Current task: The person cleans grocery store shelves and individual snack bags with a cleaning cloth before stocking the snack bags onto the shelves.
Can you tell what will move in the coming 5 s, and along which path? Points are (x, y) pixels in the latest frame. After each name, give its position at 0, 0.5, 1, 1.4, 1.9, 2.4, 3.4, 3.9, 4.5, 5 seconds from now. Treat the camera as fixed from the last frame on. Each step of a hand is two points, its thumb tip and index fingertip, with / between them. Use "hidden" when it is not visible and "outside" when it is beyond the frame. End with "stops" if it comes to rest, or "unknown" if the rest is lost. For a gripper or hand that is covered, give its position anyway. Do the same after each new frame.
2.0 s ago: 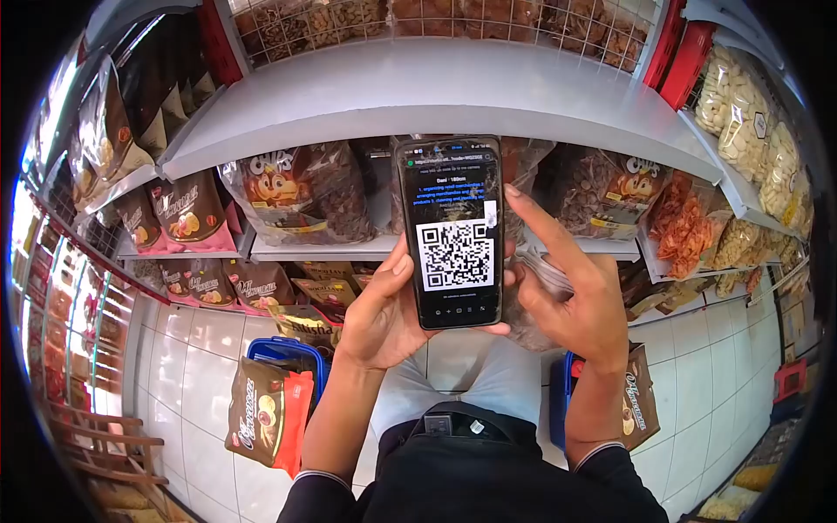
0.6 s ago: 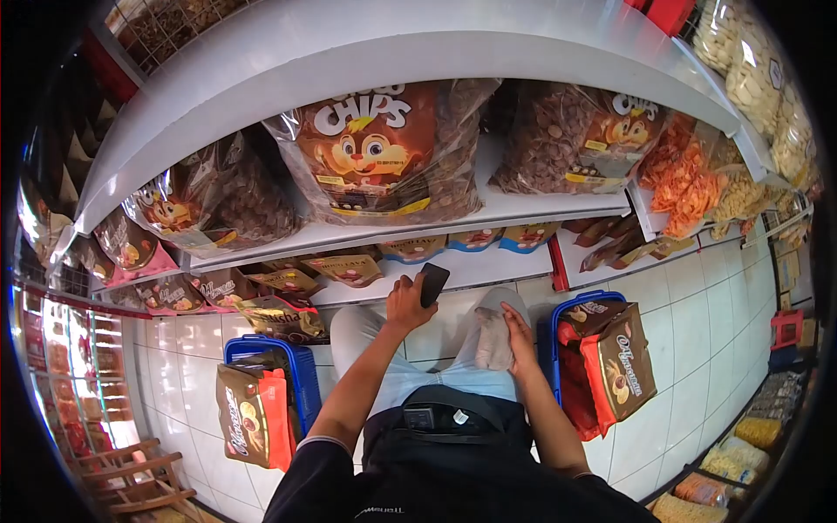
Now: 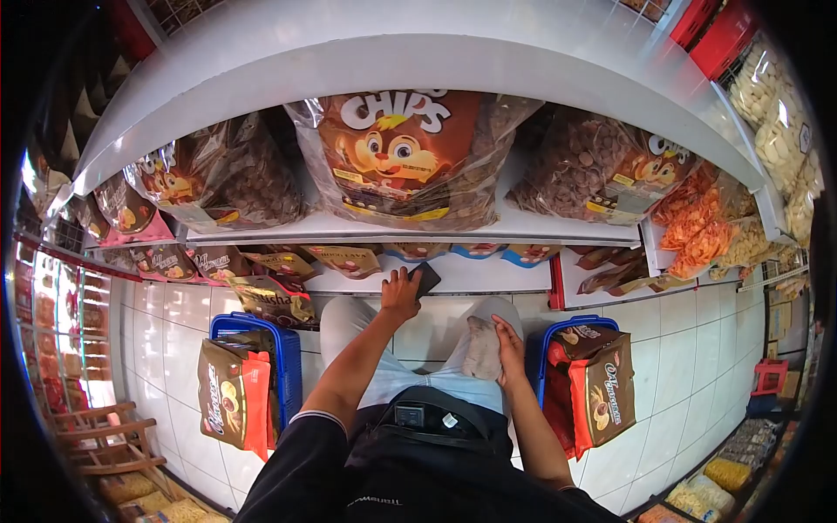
black smartphone: (421, 280) (420, 280) (449, 276) (449, 273) (447, 270) (452, 276) stops
pale gray cleaning cloth: (481, 349) (481, 349) (480, 351) (488, 352) (497, 353) (493, 334) (421, 350) (427, 377) (422, 374) (480, 353)
left hand: (416, 305)/(417, 273) (411, 303)/(416, 271) (453, 303)/(441, 269) (467, 292)/(443, 265) (466, 291)/(446, 263) (475, 311)/(466, 283) (422, 378)/(423, 355) (392, 360)/(401, 337) (381, 352)/(390, 338) (436, 295)/(439, 288)
right hand: (500, 324)/(492, 317) (498, 323)/(490, 316) (499, 326)/(490, 319) (508, 328)/(500, 321) (516, 330)/(507, 323) (504, 335)/(514, 312) (423, 378)/(434, 341) (471, 369)/(480, 328) (459, 384)/(450, 349) (491, 351)/(486, 339)

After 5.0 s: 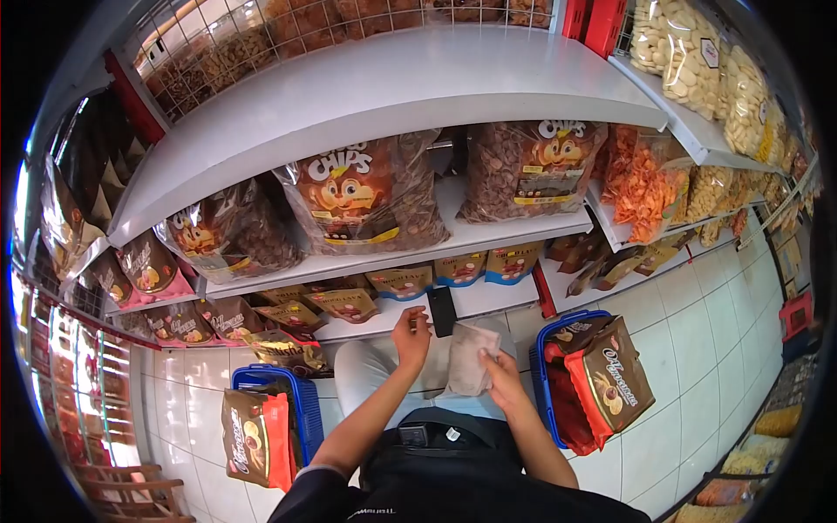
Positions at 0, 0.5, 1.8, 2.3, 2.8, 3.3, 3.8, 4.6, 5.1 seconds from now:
pale gray cleaning cloth: (471, 360) (558, 316) (551, 23) (526, 25) (340, 40) (187, 109) (139, 147) outside (493, 18)
left hand: (422, 317)/(424, 310) (399, 314)/(405, 302) (116, 177)/(117, 160) (119, 178)/(119, 167) (115, 177)/(119, 170) (112, 184)/(117, 174) (114, 186)/(118, 179) (122, 187)/(125, 177) (118, 182)/(124, 175)
right hand: (480, 355)/(475, 347) (583, 312)/(555, 284) (559, 36)/(552, 32) (527, 33)/(550, 54) (341, 52)/(379, 64) (185, 120)/(219, 118) (135, 159)/(157, 155) outside (499, 27)/(527, 51)

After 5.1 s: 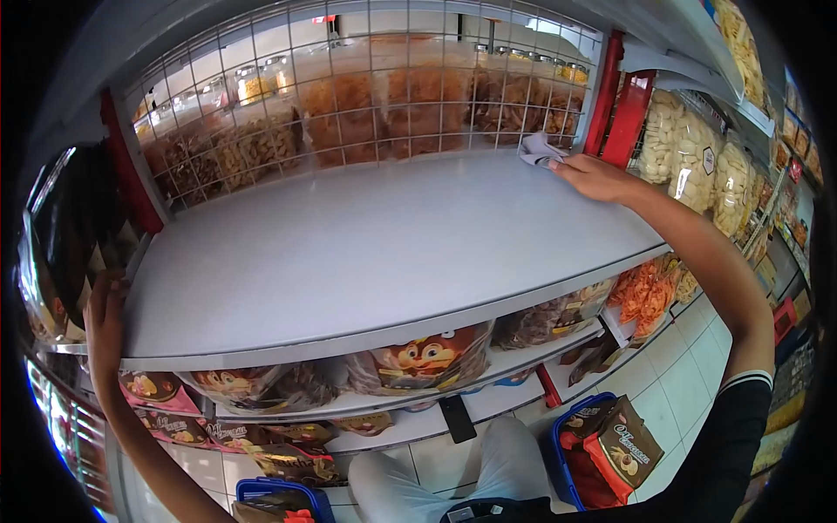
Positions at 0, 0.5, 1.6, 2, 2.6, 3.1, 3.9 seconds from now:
pale gray cleaning cloth: (540, 150) (393, 170) (181, 213) (563, 115) (605, 170) (528, 195) (133, 290)
left hand: (111, 285)/(118, 275) (110, 286)/(115, 277) (116, 289)/(116, 295) (120, 288)/(120, 282) (107, 285)/(105, 278) (112, 279)/(113, 278) (91, 281)/(96, 277)
right hand: (549, 163)/(566, 184) (391, 185)/(426, 190) (165, 176)/(172, 195) (573, 98)/(577, 117) (611, 181)/(615, 194) (549, 209)/(560, 225) (134, 301)/(168, 302)

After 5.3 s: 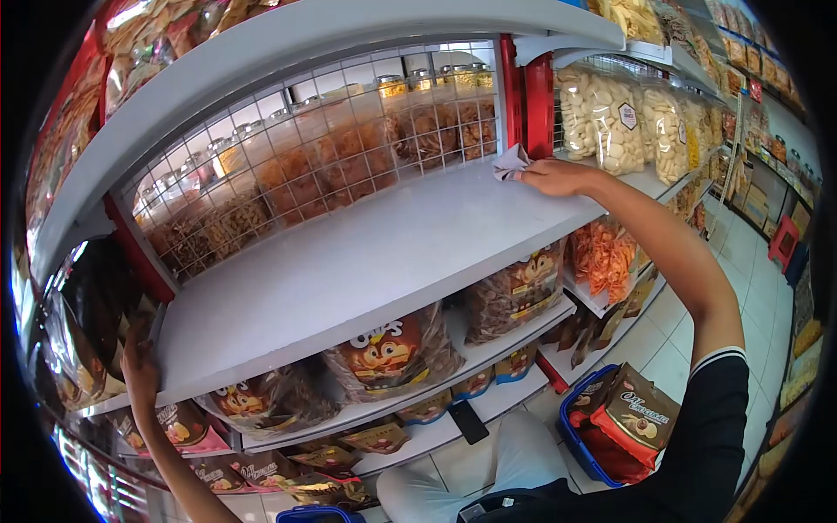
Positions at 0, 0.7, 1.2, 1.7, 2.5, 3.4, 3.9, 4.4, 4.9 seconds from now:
pale gray cleaning cloth: (511, 163) (233, 288) (153, 336) (235, 253) (545, 181) (343, 289) (176, 362) (263, 273) (383, 178)
left hand: (141, 349)/(139, 319) (133, 347)/(130, 329) (131, 348)/(117, 323) (136, 354)/(115, 314) (142, 355)/(122, 314) (122, 339)/(120, 324) (112, 344)/(118, 330) (105, 359)/(104, 329) (142, 337)/(131, 326)
right hand: (516, 175)/(527, 185) (243, 302)/(273, 301) (149, 344)/(166, 348) (208, 233)/(233, 230) (564, 188)/(569, 198) (375, 297)/(411, 294) (184, 370)/(215, 372) (144, 359)/(160, 366) (373, 138)/(378, 152)

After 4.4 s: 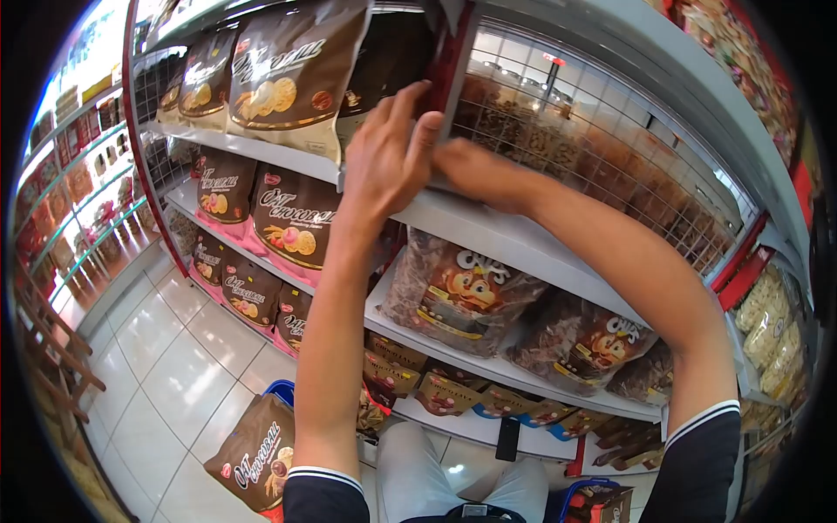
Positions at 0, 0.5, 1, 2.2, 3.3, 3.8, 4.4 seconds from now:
pale gray cleaning cloth: (618, 224) (690, 242) (726, 323) (459, 189) (680, 407) (741, 377) (713, 356)
left hand: (438, 109)/(424, 86) (430, 138)/(417, 117) (427, 141)/(428, 121) (411, 112)/(412, 109) (402, 122)/(410, 117) (359, 116)/(362, 113) (370, 127)/(377, 122)
right hand: (420, 158)/(414, 180) (711, 220)/(694, 222) (734, 334)/(727, 348) (480, 204)/(486, 228) (713, 403)/(695, 375) (736, 381)/(734, 369) (695, 365)/(712, 341)

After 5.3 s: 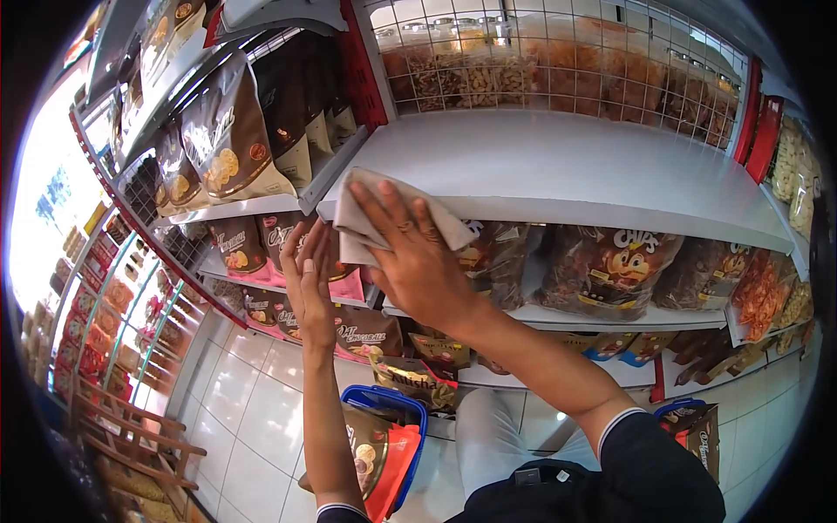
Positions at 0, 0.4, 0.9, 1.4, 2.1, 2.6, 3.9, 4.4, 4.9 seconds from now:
pale gray cleaning cloth: (392, 217) (318, 225) (621, 289) (794, 281) (801, 250) (799, 238) (732, 244) (546, 224) (382, 229)
left hand: (307, 259)/(299, 224) (276, 274)/(272, 244) (356, 224)/(346, 182) (341, 212)/(339, 172) (339, 212)/(332, 178) (336, 213)/(333, 176) (320, 232)/(318, 191) (323, 227)/(316, 199) (326, 226)/(318, 193)
right hand: (371, 271)/(367, 230) (298, 270)/(282, 219) (656, 306)/(627, 298) (796, 281)/(782, 273) (784, 255)/(806, 235) (786, 256)/(798, 226) (711, 258)/(733, 224) (530, 253)/(522, 205) (379, 266)/(350, 234)

